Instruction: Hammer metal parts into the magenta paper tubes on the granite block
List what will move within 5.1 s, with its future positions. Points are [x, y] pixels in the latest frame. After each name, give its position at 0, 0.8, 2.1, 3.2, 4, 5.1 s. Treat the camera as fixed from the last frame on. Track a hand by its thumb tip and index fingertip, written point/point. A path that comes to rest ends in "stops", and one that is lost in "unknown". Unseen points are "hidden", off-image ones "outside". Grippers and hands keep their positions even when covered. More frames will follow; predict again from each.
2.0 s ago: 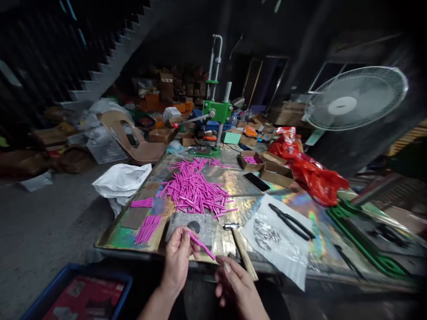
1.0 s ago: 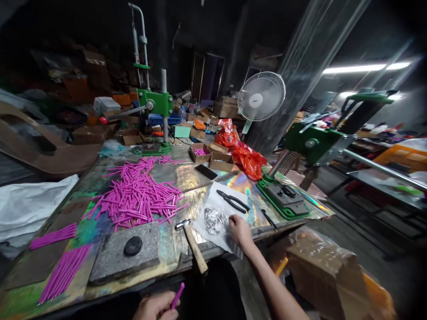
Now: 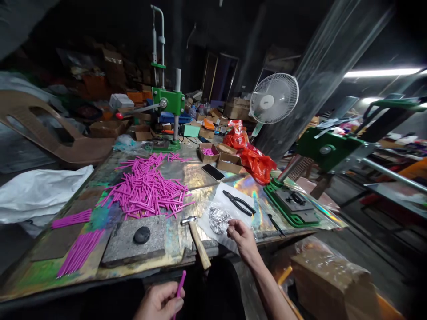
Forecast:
magenta paper tube: hidden [181, 279] [163, 274] [164, 274] [164, 274] [127, 238]
small metal pin: [229, 226] [191, 275] [182, 289] [183, 288] [182, 288] hidden
right hand: [229, 226]/[229, 225] [191, 273]/[194, 285] [183, 286]/[186, 305] [185, 285]/[186, 305] [184, 281]/[184, 300] [186, 287]/[191, 301]

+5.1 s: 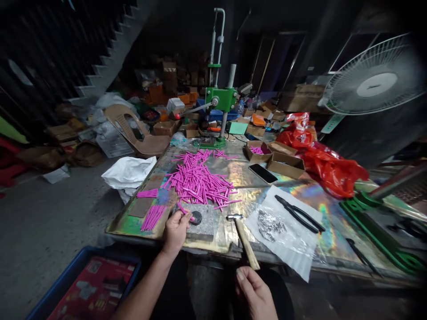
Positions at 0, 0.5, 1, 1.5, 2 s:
wooden-handled hammer: [244, 239] [243, 237] [244, 228] [220, 216] [216, 201]
magenta paper tube: [186, 213] [188, 212] [195, 214] stops
left hand: [191, 213]/[190, 214] [192, 215]/[193, 215] [195, 215]/[198, 221] stops
right hand: [237, 271]/[240, 286] [249, 255]/[250, 260] [248, 242]/[248, 236] [233, 235]/[227, 215] [242, 230]/[227, 204]

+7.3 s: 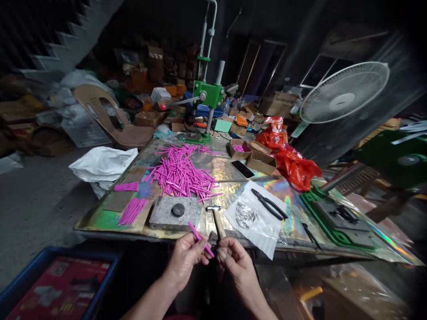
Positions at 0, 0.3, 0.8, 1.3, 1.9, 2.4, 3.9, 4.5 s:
wooden-handled hammer: [219, 224] [219, 224] [219, 224] [219, 224] [219, 228] hidden [220, 184] [203, 204]
magenta paper tube: [201, 240] [198, 238] [199, 239] [201, 242] [170, 215] [168, 206] [179, 205] [180, 207]
left hand: [209, 241]/[207, 243] [204, 239]/[203, 241] [206, 239]/[205, 242] [206, 238]/[205, 243] [177, 215]/[175, 217] [172, 205]/[172, 207] [176, 209]/[181, 215] [177, 209]/[183, 215]

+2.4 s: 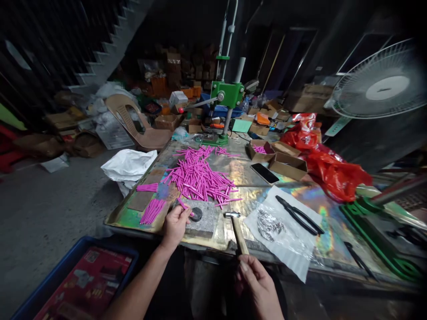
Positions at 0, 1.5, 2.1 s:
wooden-handled hammer: hidden [242, 191] [223, 211]
magenta paper tube: [186, 209] [197, 209] [197, 211]
left hand: [190, 209]/[190, 210] [194, 213]/[199, 220] [195, 213]/[200, 220]

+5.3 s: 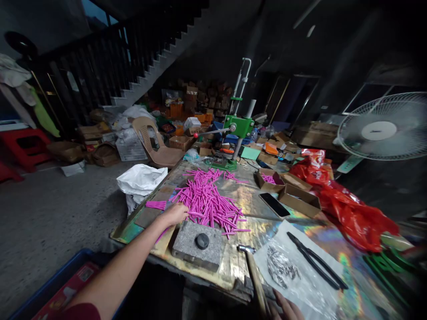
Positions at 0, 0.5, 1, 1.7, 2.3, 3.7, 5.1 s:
magenta paper tube: hidden [189, 213] [193, 216] [228, 263] [232, 283] [226, 290] [237, 285]
magenta paper tube: hidden hidden [197, 213] [233, 258] [233, 268] [228, 256] [228, 256]
left hand: [187, 215]/[186, 220] [185, 213]/[182, 219] [192, 211]/[186, 217] [224, 256]/[222, 265] [223, 277]/[217, 295] [235, 310]/[227, 312] [242, 301]/[238, 302]

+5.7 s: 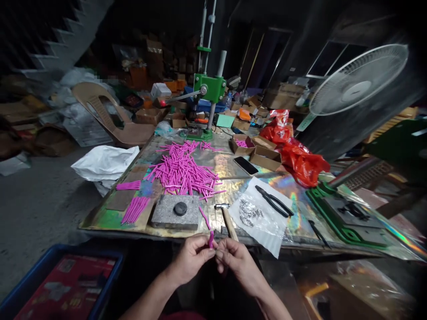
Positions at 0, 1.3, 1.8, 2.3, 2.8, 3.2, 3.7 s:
magenta paper tube: [211, 241] [197, 233] [198, 235] [199, 238] [195, 236] [178, 227] [169, 204]
left hand: [215, 250]/[218, 252] [207, 237]/[202, 237] [208, 238]/[204, 239] [205, 239]/[210, 246] [200, 235]/[201, 239] [184, 225]/[184, 229] [174, 204]/[174, 206]
right hand: [216, 250]/[222, 259] [212, 251]/[215, 263] [212, 250]/[213, 263] [213, 248]/[214, 263] [209, 245]/[211, 258] [203, 244]/[203, 256] [208, 248]/[209, 261]

